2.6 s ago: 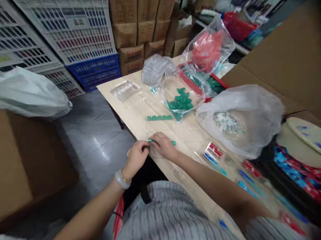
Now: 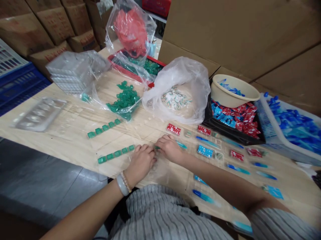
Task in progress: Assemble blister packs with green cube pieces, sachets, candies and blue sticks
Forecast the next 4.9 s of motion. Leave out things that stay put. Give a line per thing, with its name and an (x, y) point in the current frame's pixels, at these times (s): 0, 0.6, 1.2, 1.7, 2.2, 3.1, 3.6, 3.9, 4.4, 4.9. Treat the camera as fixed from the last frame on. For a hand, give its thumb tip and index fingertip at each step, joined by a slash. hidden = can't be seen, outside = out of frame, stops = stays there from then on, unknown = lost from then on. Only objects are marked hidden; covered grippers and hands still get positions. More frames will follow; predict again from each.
green cube piece: hidden hidden hidden (130, 91) (130, 91) (135, 90) (133, 92) (135, 92) (162, 119) (155, 152)
left hand: (156, 161)/(156, 159) (125, 95)/(127, 95) (127, 97)/(128, 98) (125, 94)/(127, 89) (128, 89)/(129, 90) (129, 89)/(127, 94) (129, 94)/(130, 94) (130, 90)/(131, 94) (127, 89)/(125, 89) (124, 98)/(124, 102)
right hand: (157, 150)/(156, 149) (138, 95)/(135, 97) (136, 98)/(133, 98) (132, 92)/(131, 88) (131, 94)/(129, 89) (136, 93)/(133, 88) (133, 91)/(131, 89) (135, 91)/(134, 90) (161, 116)/(162, 117) (154, 154)/(154, 155)

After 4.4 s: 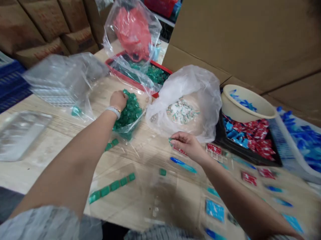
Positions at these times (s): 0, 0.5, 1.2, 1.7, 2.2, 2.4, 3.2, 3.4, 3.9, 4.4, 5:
green cube piece: (171, 141) (160, 178) stops
green cube piece: hidden (123, 124) (163, 199) (163, 207) (162, 192) (162, 190) (159, 189) stops
green cube piece: hidden hidden hidden hidden hidden hidden hidden hidden (132, 93) (136, 112) (159, 202)
green cube piece: hidden hidden hidden hidden hidden hidden hidden hidden (112, 103) (127, 121) (150, 196)
left hand: (128, 98)/(125, 98) (126, 118)/(125, 124) (166, 202)/(163, 202) (163, 205)/(159, 205) (160, 196)/(165, 191) (162, 200)/(167, 192) (123, 100)/(125, 102) (126, 102)/(123, 101) (112, 100)/(111, 98) (132, 113)/(131, 114) (154, 206)/(155, 190)
right hand: (171, 140)/(172, 139) (160, 184)/(160, 184) (170, 211)/(166, 200) (170, 211)/(173, 212) (167, 193)/(166, 196) (167, 194)/(166, 197) (159, 132)/(158, 136) (138, 98)/(134, 99) (131, 97)/(129, 95) (136, 114)/(132, 108) (164, 211)/(159, 203)

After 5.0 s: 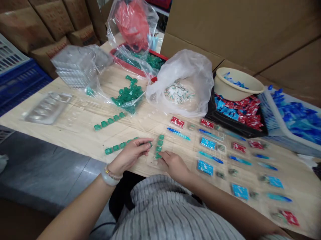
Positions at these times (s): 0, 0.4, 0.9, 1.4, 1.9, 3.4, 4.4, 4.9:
green cube piece: (149, 143) (148, 148) (158, 156) (156, 156) (153, 161) (157, 160) (152, 151) (139, 93)
left hand: (152, 147)/(153, 142) (151, 150)/(152, 145) (154, 165)/(162, 155) (152, 165)/(160, 155) (150, 165)/(157, 164) (155, 165)/(162, 161) (152, 151)/(152, 146) (141, 91)/(140, 92)
right hand: (161, 160)/(158, 157) (160, 158)/(157, 156) (163, 155)/(160, 156) (161, 153)/(161, 152) (159, 160)/(154, 158) (163, 157)/(162, 156) (161, 153)/(157, 146) (137, 97)/(142, 96)

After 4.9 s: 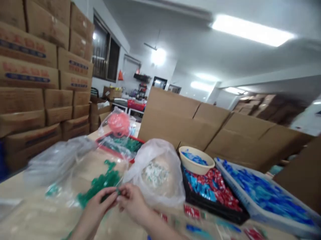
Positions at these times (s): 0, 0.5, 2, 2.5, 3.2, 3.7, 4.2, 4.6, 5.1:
green cube piece: (118, 191) (114, 192) (126, 217) outside outside outside hidden hidden hidden
right hand: (115, 198)/(121, 193) (113, 188)/(117, 190) (130, 216)/(129, 226) outside outside outside outside outside/(136, 236) outside/(132, 237)

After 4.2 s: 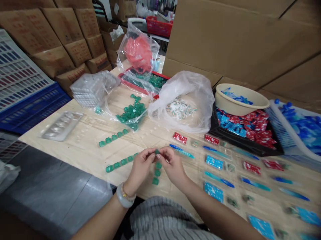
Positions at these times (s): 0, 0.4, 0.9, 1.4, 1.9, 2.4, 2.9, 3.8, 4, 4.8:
green cube piece: (156, 152) (156, 144) (151, 144) (147, 146) (142, 137) stops
green cube piece: hidden hidden hidden hidden hidden hidden (132, 105) (146, 133) (143, 136) hidden
green cube piece: hidden hidden hidden hidden hidden hidden hidden (134, 133) (137, 135) (147, 138)
left hand: (156, 155)/(157, 150) (156, 145)/(156, 147) (150, 143)/(152, 145) (145, 140)/(147, 141) (147, 153)/(148, 151) (125, 109)/(125, 108) (130, 106)/(130, 104) (136, 134)/(137, 128) (137, 137)/(139, 132) (149, 138)/(148, 140)
right hand: (158, 156)/(157, 155) (156, 145)/(157, 142) (151, 146)/(154, 142) (150, 147)/(145, 144) (143, 139)/(141, 136) (130, 103)/(128, 104) (133, 105)/(132, 103) (148, 134)/(146, 136) (145, 136)/(143, 137) (148, 136)/(151, 137)

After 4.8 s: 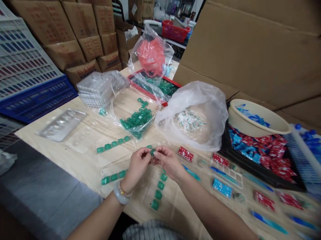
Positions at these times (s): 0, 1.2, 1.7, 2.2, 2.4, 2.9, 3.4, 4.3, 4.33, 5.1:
green cube piece: (152, 153) (159, 150) (155, 144) stops
green cube piece: hidden hidden hidden hidden (167, 79) (147, 101) (155, 116) (165, 157) (165, 158) (166, 164)
left hand: (154, 154)/(154, 155) (148, 149)/(149, 152) (136, 98)/(141, 100) (143, 101)/(141, 100) (146, 103)/(145, 100) (132, 100)/(135, 99) (153, 117)/(154, 118) (164, 155)/(165, 152) (164, 155)/(164, 152) (167, 164)/(162, 171)
right hand: (154, 153)/(157, 153) (159, 153)/(156, 150) (157, 154)/(154, 152) (157, 136)/(156, 139) (163, 88)/(160, 85) (148, 104)/(146, 103) (155, 116)/(155, 115) (166, 160)/(165, 163) (167, 161)/(165, 164) (167, 167)/(164, 162)

